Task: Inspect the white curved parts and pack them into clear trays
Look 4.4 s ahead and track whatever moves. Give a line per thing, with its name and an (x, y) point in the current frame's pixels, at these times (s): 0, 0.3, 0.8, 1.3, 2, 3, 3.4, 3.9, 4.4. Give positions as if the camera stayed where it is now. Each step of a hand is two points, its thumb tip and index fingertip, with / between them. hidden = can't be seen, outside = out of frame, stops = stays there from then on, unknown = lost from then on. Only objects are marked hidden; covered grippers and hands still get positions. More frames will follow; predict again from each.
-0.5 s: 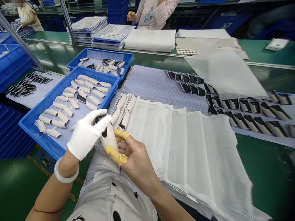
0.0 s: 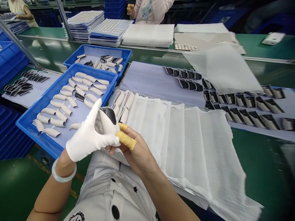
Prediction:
white curved ribbed shell pair: (109, 125) (109, 126) (110, 132) (109, 132) (112, 129) (104, 132) (102, 133) (104, 131) (106, 135)
left hand: (117, 135)/(103, 101) (117, 130)/(103, 101) (92, 106)/(101, 108) (96, 108)/(105, 109) (94, 104)/(100, 111) (104, 114)/(103, 117) (105, 114)/(102, 117) (101, 110)/(102, 108) (95, 108)/(97, 123)
right hand: (113, 132)/(108, 128) (115, 135)/(108, 130) (121, 134)/(107, 139) (119, 135)/(107, 139) (121, 132)/(104, 133) (103, 139)/(102, 126) (99, 142)/(98, 126) (106, 136)/(101, 125) (114, 139)/(101, 132)

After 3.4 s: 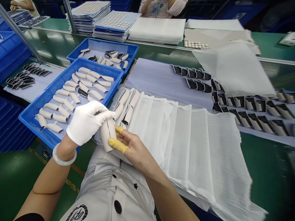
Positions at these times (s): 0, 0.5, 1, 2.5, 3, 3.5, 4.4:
white curved ribbed shell pair: (108, 133) (111, 130) (114, 136) (121, 136) (121, 132) (120, 132) (127, 126)
left hand: (112, 113)/(108, 116) (109, 109)/(109, 107) (103, 106)/(104, 122) (120, 115)/(112, 114) (126, 128)/(118, 114) (117, 112)/(115, 111) (126, 102)/(118, 108)
right hand: (105, 142)/(103, 125) (113, 136)/(106, 124) (124, 141)/(108, 131) (120, 135)/(112, 137) (119, 130)/(115, 134) (129, 130)/(114, 133) (146, 132)/(133, 126)

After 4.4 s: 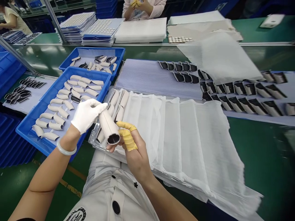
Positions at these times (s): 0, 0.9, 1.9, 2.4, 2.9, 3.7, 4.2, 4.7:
white curved ribbed shell pair: (109, 125) (125, 114) (135, 101) (132, 101) stops
white curved ribbed shell pair: (86, 98) (86, 98) (86, 98) (86, 98) (86, 95) (81, 127) (81, 136) (80, 136)
left hand: (108, 104)/(102, 110) (119, 98)/(116, 102) (132, 90)/(135, 89) (86, 101)/(82, 102) (81, 97)/(81, 96) (79, 117)/(80, 114) (79, 116)/(81, 116) (82, 116)/(83, 117)
right hand: (124, 129)/(115, 125) (129, 120)/(135, 124) (134, 109)/(131, 109) (97, 100)/(97, 99) (88, 98)/(90, 95) (82, 136)/(85, 125) (82, 147)/(86, 136) (75, 145)/(84, 136)

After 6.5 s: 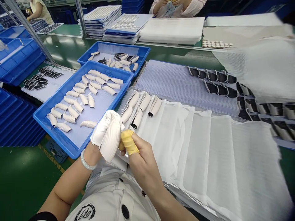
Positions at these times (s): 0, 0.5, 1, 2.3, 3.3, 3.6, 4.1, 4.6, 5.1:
white curved ribbed shell pair: (111, 139) (106, 134) (115, 138) (121, 139) (126, 135) (128, 133) (123, 138) (123, 130) (127, 128)
right hand: (121, 131)/(123, 149) (101, 155)/(107, 143) (125, 132)/(119, 138) (133, 146)/(114, 138) (137, 136)/(118, 141) (134, 135)/(122, 142) (125, 137)/(114, 136) (133, 131)/(118, 131) (133, 135)/(126, 127)

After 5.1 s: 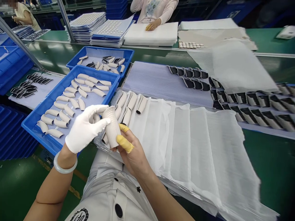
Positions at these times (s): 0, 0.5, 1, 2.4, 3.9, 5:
white curved ribbed shell pair: (112, 127) (116, 130) (121, 127) (138, 122) (136, 123) (136, 124)
left hand: (108, 119)/(108, 108) (116, 108)/(111, 112) (121, 110)/(113, 115) (135, 108)/(137, 108) (69, 117)/(70, 118) (63, 122)/(65, 121)
right hand: (117, 133)/(112, 126) (128, 132)/(121, 125) (133, 130)/(132, 134) (135, 132)/(133, 125) (140, 115)/(141, 113) (140, 116)/(139, 113)

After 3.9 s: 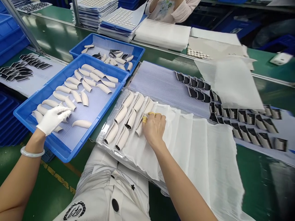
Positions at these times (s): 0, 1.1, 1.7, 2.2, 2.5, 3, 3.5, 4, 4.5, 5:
white curved ribbed shell pair: (64, 110) (64, 110) (64, 110) (64, 110) (64, 110) (64, 110) (57, 116) (65, 127) (102, 129) (126, 135)
left hand: (72, 112)/(72, 112) (65, 117)/(66, 115) (64, 117)/(65, 116) (60, 116)/(62, 114) (61, 114)/(64, 113) (50, 116)/(52, 115) (52, 125)/(51, 126) (59, 121)/(65, 124) (102, 122)/(94, 106) (117, 115)/(109, 108)
right hand: (147, 118)/(146, 116) (145, 118)/(144, 115) (145, 120)/(143, 114) (145, 120)/(142, 119) (145, 122)/(142, 120) (84, 120)/(83, 118) (63, 117)/(62, 117) (67, 130)/(67, 125) (104, 143)/(100, 124) (135, 143)/(119, 134)

